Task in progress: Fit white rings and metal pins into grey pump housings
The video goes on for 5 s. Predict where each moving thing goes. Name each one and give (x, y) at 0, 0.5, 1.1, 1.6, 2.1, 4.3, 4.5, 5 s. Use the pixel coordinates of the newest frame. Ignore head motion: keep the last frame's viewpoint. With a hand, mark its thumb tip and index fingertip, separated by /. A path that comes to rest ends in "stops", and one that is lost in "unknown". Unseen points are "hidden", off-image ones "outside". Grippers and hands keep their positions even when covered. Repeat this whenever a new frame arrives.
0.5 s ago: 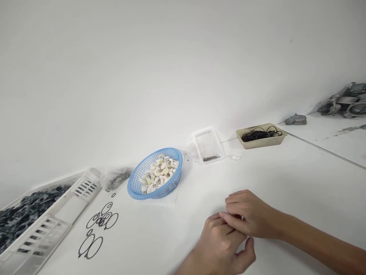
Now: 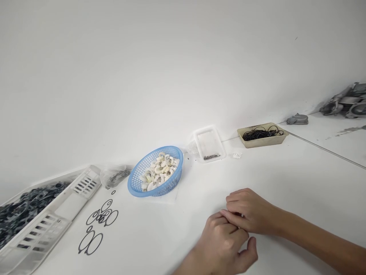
grey pump housing: hidden hidden hidden hidden hidden (145, 161) (191, 172) (223, 197)
left hand: (246, 236)/(242, 247) (247, 236)/(242, 246) (249, 237)/(241, 244) (248, 236)/(241, 242) (181, 199)/(184, 208) (149, 169)/(138, 162) (192, 184)/(182, 167) (228, 209)/(216, 187)
right hand: (225, 209)/(244, 217) (225, 208)/(244, 218) (224, 209)/(242, 219) (225, 208)/(242, 217) (228, 196)/(245, 201) (225, 188)/(234, 193) (229, 183)/(233, 186) (229, 186)/(228, 193)

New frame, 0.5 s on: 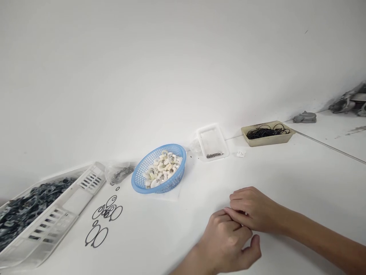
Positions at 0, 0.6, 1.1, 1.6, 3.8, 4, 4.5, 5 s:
grey pump housing: hidden hidden hidden hidden (149, 158) (194, 169) (226, 195) (227, 195)
left hand: (251, 235)/(245, 244) (253, 235)/(244, 241) (252, 235)/(245, 240) (184, 196)/(188, 204) (152, 166)/(141, 158) (195, 181)/(185, 164) (232, 207)/(220, 184) (233, 211)/(221, 191)
right hand: (229, 206)/(248, 216) (227, 207)/(246, 217) (228, 206)/(246, 215) (232, 194)/(249, 199) (229, 186)/(238, 192) (233, 181)/(237, 184) (233, 184)/(232, 191) (231, 187)/(230, 192)

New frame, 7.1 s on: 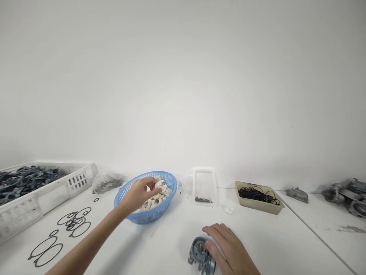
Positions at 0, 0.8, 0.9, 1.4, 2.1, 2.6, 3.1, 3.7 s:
grey pump housing: (202, 255) (206, 256) (207, 258) (205, 260) (206, 257) (213, 262) (211, 260) (208, 257)
white plastic ring: (158, 186) (204, 239) (205, 241) (202, 246) (199, 251) hidden hidden (199, 250)
left hand: (161, 188)/(155, 191) (196, 241)/(204, 241) (197, 245)/(205, 244) (189, 271)/(194, 227) (204, 267)/(206, 249) outside/(206, 254) (208, 272)/(204, 254) (205, 266)/(205, 246)
right hand: (210, 242)/(203, 234) (206, 250)/(203, 232) (206, 252)/(202, 234) (205, 259)/(198, 239) (219, 220)/(219, 218) (200, 199)/(202, 198) (199, 198)/(202, 196) (209, 229)/(214, 227)

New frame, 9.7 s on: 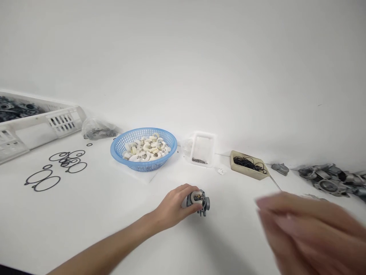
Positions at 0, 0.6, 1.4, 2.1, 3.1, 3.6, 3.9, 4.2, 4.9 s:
right hand: (238, 208)/(246, 209) (204, 187)/(206, 190) (206, 184)/(204, 192) (208, 184)/(203, 192) (210, 183)/(204, 188) (210, 201)/(203, 191) (209, 205)/(202, 193) stops

